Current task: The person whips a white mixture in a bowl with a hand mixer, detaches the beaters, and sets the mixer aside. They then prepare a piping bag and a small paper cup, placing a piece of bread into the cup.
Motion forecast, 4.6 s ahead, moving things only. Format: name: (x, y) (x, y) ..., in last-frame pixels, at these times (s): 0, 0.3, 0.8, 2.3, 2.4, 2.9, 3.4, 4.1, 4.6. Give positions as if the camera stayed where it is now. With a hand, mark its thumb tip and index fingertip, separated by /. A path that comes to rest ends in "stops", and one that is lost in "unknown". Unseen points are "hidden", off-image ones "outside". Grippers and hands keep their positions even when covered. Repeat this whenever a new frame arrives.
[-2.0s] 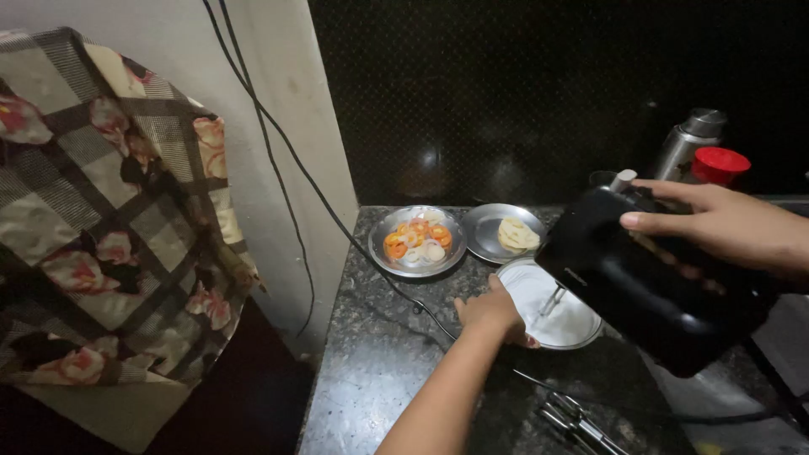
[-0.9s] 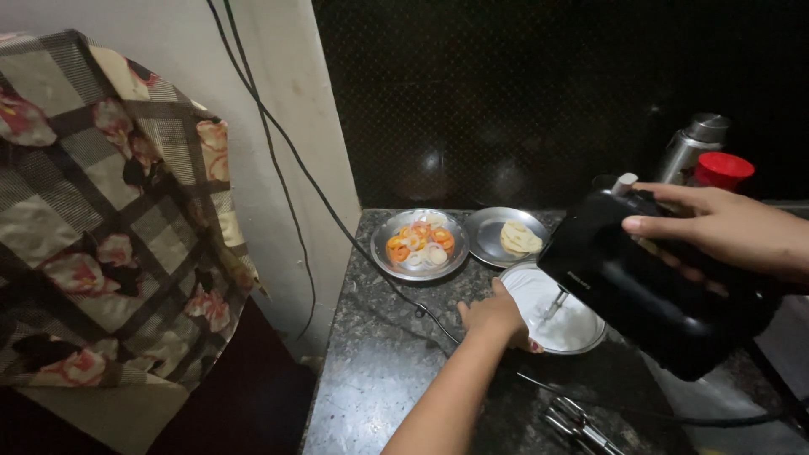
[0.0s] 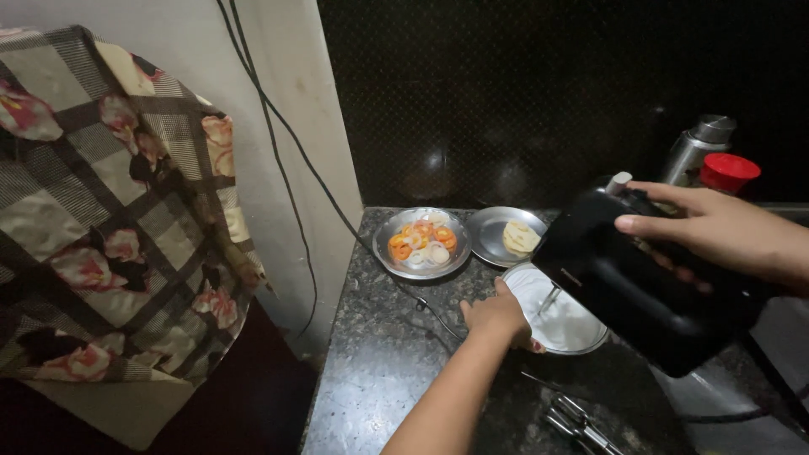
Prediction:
black electric hand mixer: (646, 281) (690, 284) (645, 267) (656, 272) (647, 267) (671, 286) (656, 276) (668, 286) (681, 289)
right hand: (625, 228)/(637, 190) (657, 228)/(669, 195) (627, 217)/(636, 180) (631, 222)/(650, 182) (620, 217)/(631, 176) (651, 232)/(669, 198) (636, 223)/(650, 192) (649, 233)/(660, 201) (658, 233)/(670, 203)

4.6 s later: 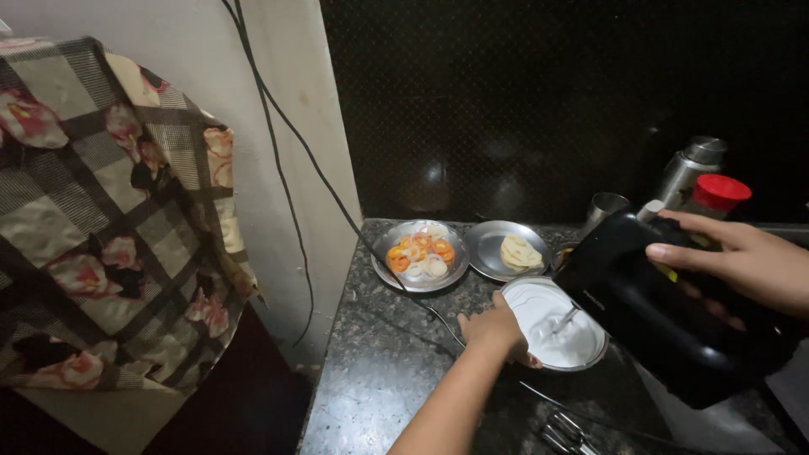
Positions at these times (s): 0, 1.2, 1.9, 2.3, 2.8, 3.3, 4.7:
black electric hand mixer: (675, 308) (680, 314) (633, 282) (662, 303) (670, 287) (641, 292) (687, 308)
right hand: (653, 253)/(665, 223) (656, 259)/(671, 226) (619, 232)/(627, 197) (632, 248)/(638, 225) (649, 234)/(664, 202) (619, 240)/(639, 205) (663, 250)/(672, 221)

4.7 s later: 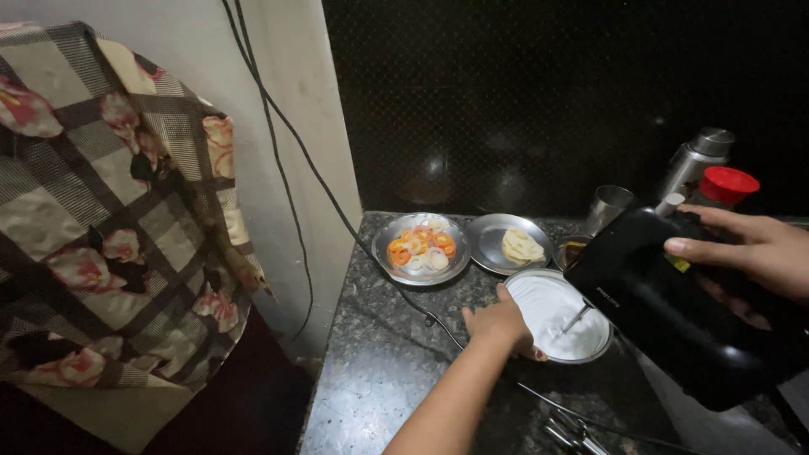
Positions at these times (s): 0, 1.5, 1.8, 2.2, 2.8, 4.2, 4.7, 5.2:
black electric hand mixer: (691, 307) (679, 287) (642, 269) (664, 284) (670, 281) (639, 282) (656, 293) (639, 296)
steel bowl of white mixture: (556, 316) (554, 313) (556, 313) (557, 312) (551, 315) (541, 319) stops
left hand: (543, 359)/(493, 281) (542, 357)/(492, 280) (543, 356)/(493, 279) (545, 358)/(493, 279) (496, 302)/(495, 279) (486, 286)/(488, 279) stops
right hand: (668, 248)/(678, 218) (653, 229)/(668, 197) (611, 215)/(624, 183) (641, 232)/(655, 198) (648, 224)/(668, 198) (611, 228)/(646, 251) (612, 235)/(663, 266) (605, 244)/(655, 271)

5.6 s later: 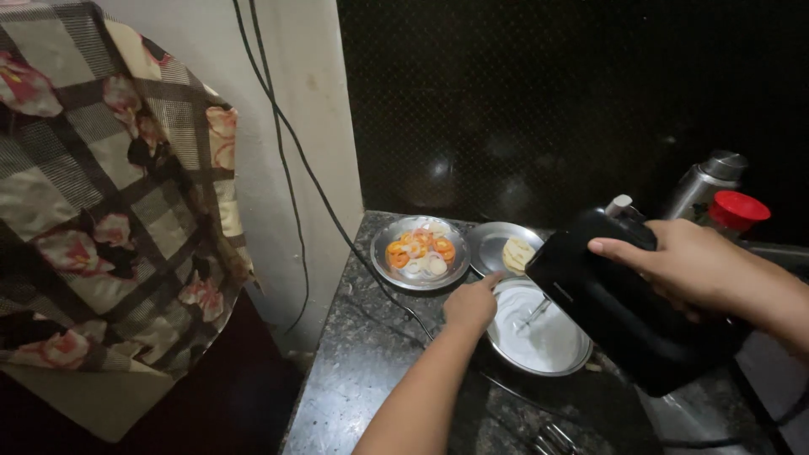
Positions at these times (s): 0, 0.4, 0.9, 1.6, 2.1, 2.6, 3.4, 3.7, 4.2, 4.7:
black electric hand mixer: (633, 301) (659, 320) (648, 313) (649, 322) (620, 300) (643, 296) stops
left hand: (485, 291)/(502, 276) (483, 294)/(502, 276) (483, 292)/(502, 275) (484, 299)/(505, 278) (490, 296)/(505, 279) (492, 294)/(501, 282) (481, 290)/(475, 287) (483, 280)/(482, 280) (515, 373)/(482, 283) (528, 375)/(477, 279)
right hand: (602, 246)/(647, 277) (623, 261)/(664, 283) (616, 259)/(662, 288) (609, 265)/(657, 297) (581, 246)/(627, 274) (611, 245)/(661, 276) (629, 246)/(655, 207) (627, 247)/(637, 211) (650, 214)/(648, 255) (641, 224)/(638, 231)

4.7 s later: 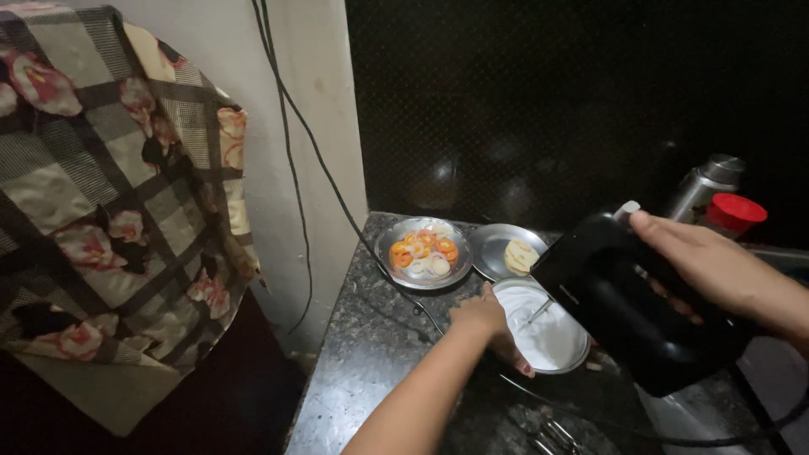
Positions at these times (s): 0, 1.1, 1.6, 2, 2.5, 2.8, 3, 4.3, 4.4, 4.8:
black electric hand mixer: (638, 303) (660, 304) (646, 312) (627, 299) (630, 297) (664, 295) (631, 298) (643, 303) (636, 300) (647, 304)
left hand: (528, 376)/(478, 280) (528, 374)/(481, 278) (525, 373)/(481, 278) (528, 373)/(482, 277) (529, 371)/(483, 277) (531, 371)/(484, 278) (529, 372)/(484, 278) (532, 372)/(486, 279) (528, 370)/(487, 274) (519, 361)/(489, 276)
right hand: (640, 228)/(638, 234) (633, 250)/(665, 237) (616, 260)/(638, 237) (607, 251)/(621, 226) (608, 249)/(627, 233) (630, 246)/(652, 237) (613, 254)/(638, 232) (618, 245)/(646, 250) (611, 243)/(644, 256) (624, 245)/(659, 262)

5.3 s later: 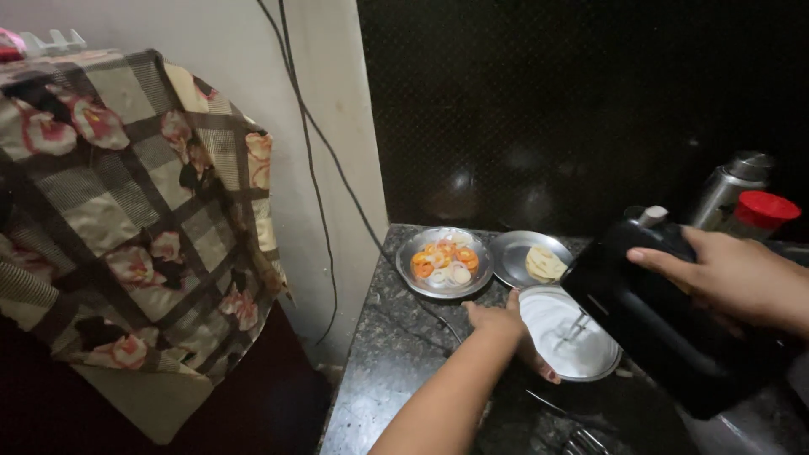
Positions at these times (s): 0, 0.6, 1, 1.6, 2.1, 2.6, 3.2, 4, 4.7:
black electric hand mixer: (676, 317) (654, 303) (687, 320) (692, 320) (644, 295) (676, 293) (670, 295) (658, 298) (676, 317)
left hand: (544, 376)/(513, 287) (542, 375)/(512, 288) (545, 377)/(511, 287) (542, 368)/(511, 287) (557, 381)/(511, 285) stops
right hand: (643, 255)/(672, 263) (618, 248)/(656, 253) (647, 256)/(687, 267) (646, 255)/(675, 252) (599, 241)/(630, 248) (643, 244)/(669, 241) (630, 238)/(674, 257) (621, 242)/(653, 251) (632, 256)/(675, 274)

